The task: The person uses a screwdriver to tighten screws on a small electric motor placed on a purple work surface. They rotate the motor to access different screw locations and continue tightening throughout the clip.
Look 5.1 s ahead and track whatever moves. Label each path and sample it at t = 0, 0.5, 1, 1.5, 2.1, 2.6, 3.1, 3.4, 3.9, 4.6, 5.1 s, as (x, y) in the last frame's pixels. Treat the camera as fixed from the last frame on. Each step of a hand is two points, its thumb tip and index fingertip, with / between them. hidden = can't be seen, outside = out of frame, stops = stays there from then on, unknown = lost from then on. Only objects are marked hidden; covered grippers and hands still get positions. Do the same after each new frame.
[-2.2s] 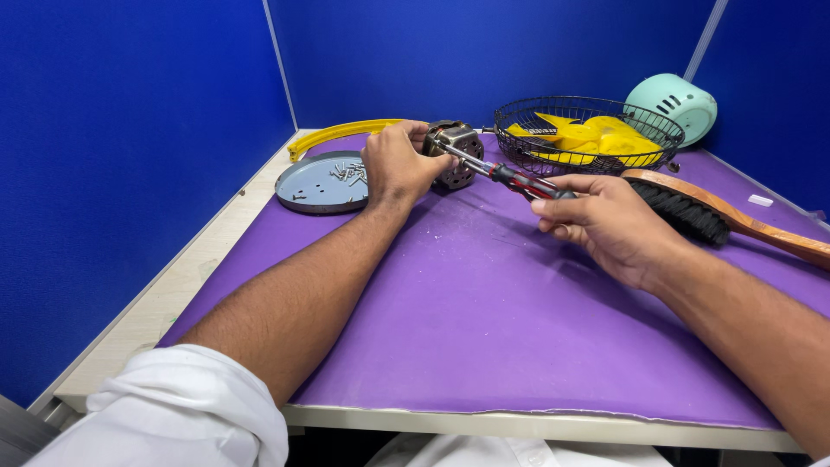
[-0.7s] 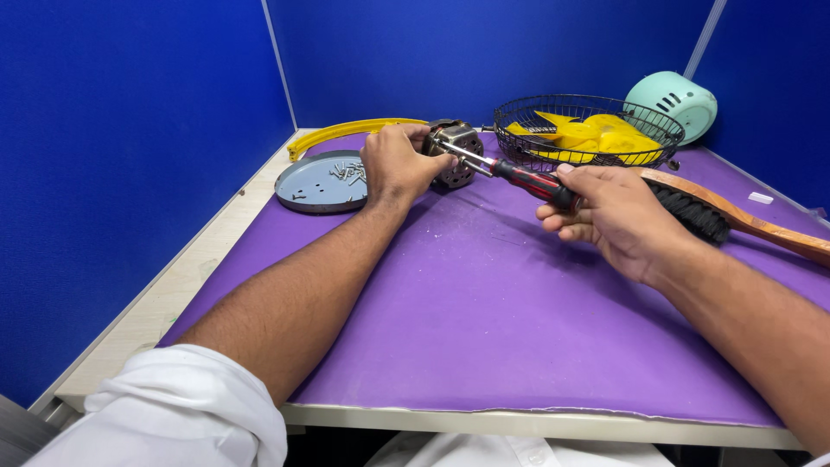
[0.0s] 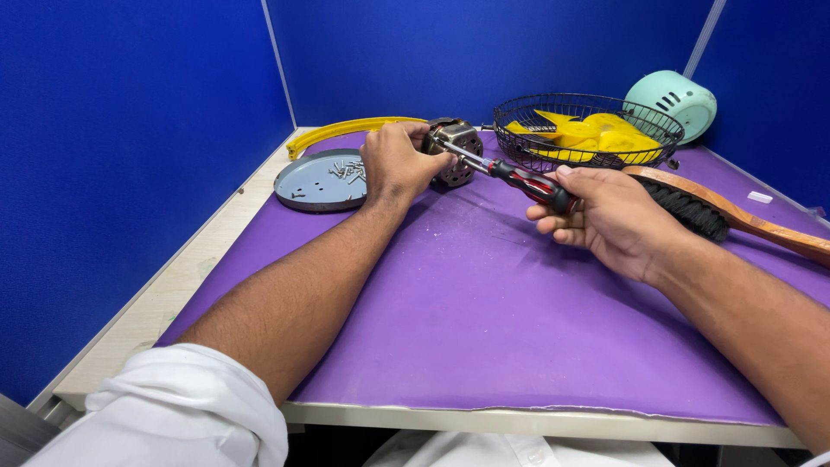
right hand: (561, 170)/(542, 188) (550, 187)/(542, 181) (546, 198)/(541, 175) (559, 169)/(542, 188) (555, 175)/(537, 197) (524, 213)/(526, 180) (521, 228)/(526, 189) (529, 208)/(518, 192) (528, 223)/(524, 180) (536, 211)/(531, 176) (542, 198)/(536, 167)

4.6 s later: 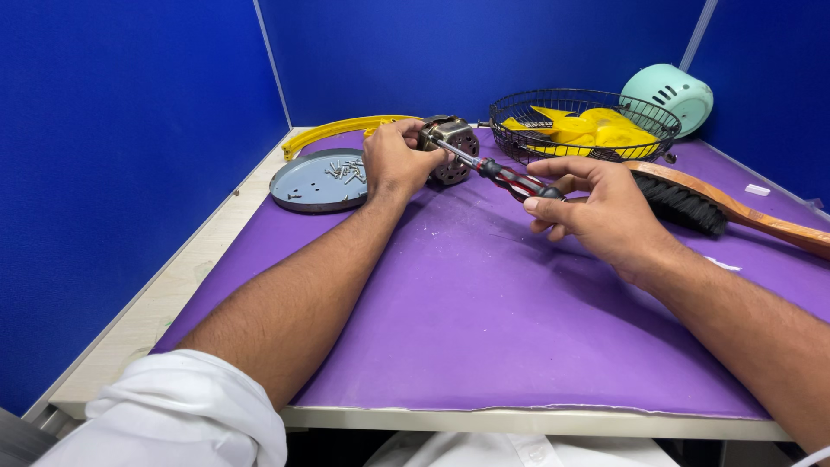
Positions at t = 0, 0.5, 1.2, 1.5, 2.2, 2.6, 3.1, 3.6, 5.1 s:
right hand: (532, 209)/(527, 174) (538, 196)/(531, 165) (543, 194)/(535, 163) (550, 170)/(536, 167) (552, 172)/(537, 181) (541, 202)/(537, 174) (540, 205)/(536, 175) (552, 174)/(536, 174) (546, 189)/(548, 166)

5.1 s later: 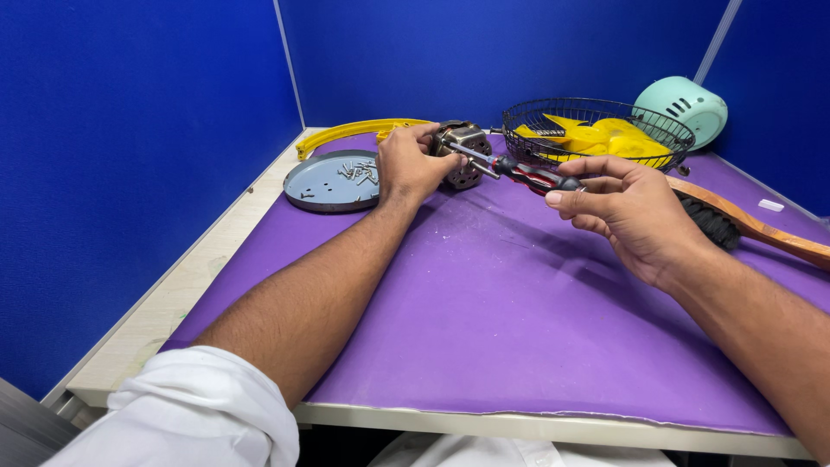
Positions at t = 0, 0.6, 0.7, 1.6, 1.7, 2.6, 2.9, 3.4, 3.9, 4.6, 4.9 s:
red and black screwdriver: (514, 169) (508, 175) (507, 175) (511, 176) (512, 177) (508, 181) (507, 177) (505, 180) (502, 181) stops
right hand: (559, 198)/(560, 175) (556, 197)/(555, 181) (555, 198)/(554, 180) (571, 179)/(545, 183) (566, 181)/(544, 184) (536, 222)/(536, 186) (542, 199)/(536, 186) (533, 214)/(528, 198) (554, 191)/(538, 204) (531, 211)/(521, 194) (546, 195)/(528, 207)

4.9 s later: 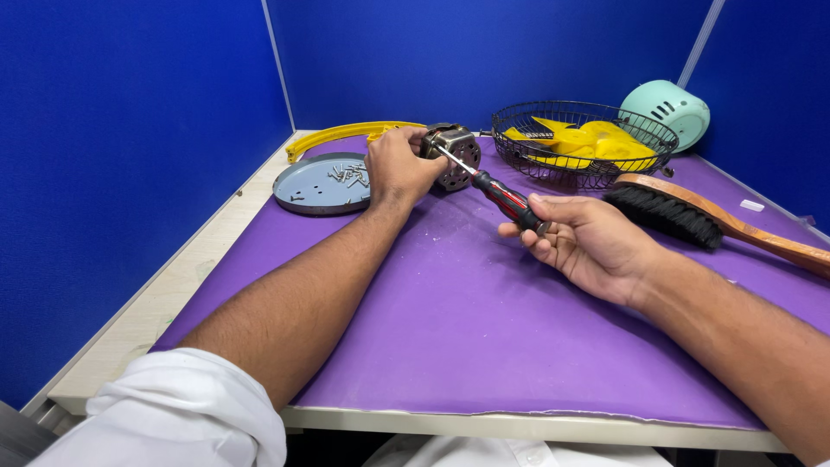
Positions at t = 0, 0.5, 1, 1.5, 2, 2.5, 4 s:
right hand: (536, 196)/(519, 207) (514, 231)/(517, 186) (522, 192)/(505, 202) (510, 233)/(508, 189) (531, 194)/(512, 199) (508, 207)/(507, 171) (513, 178)/(527, 173)

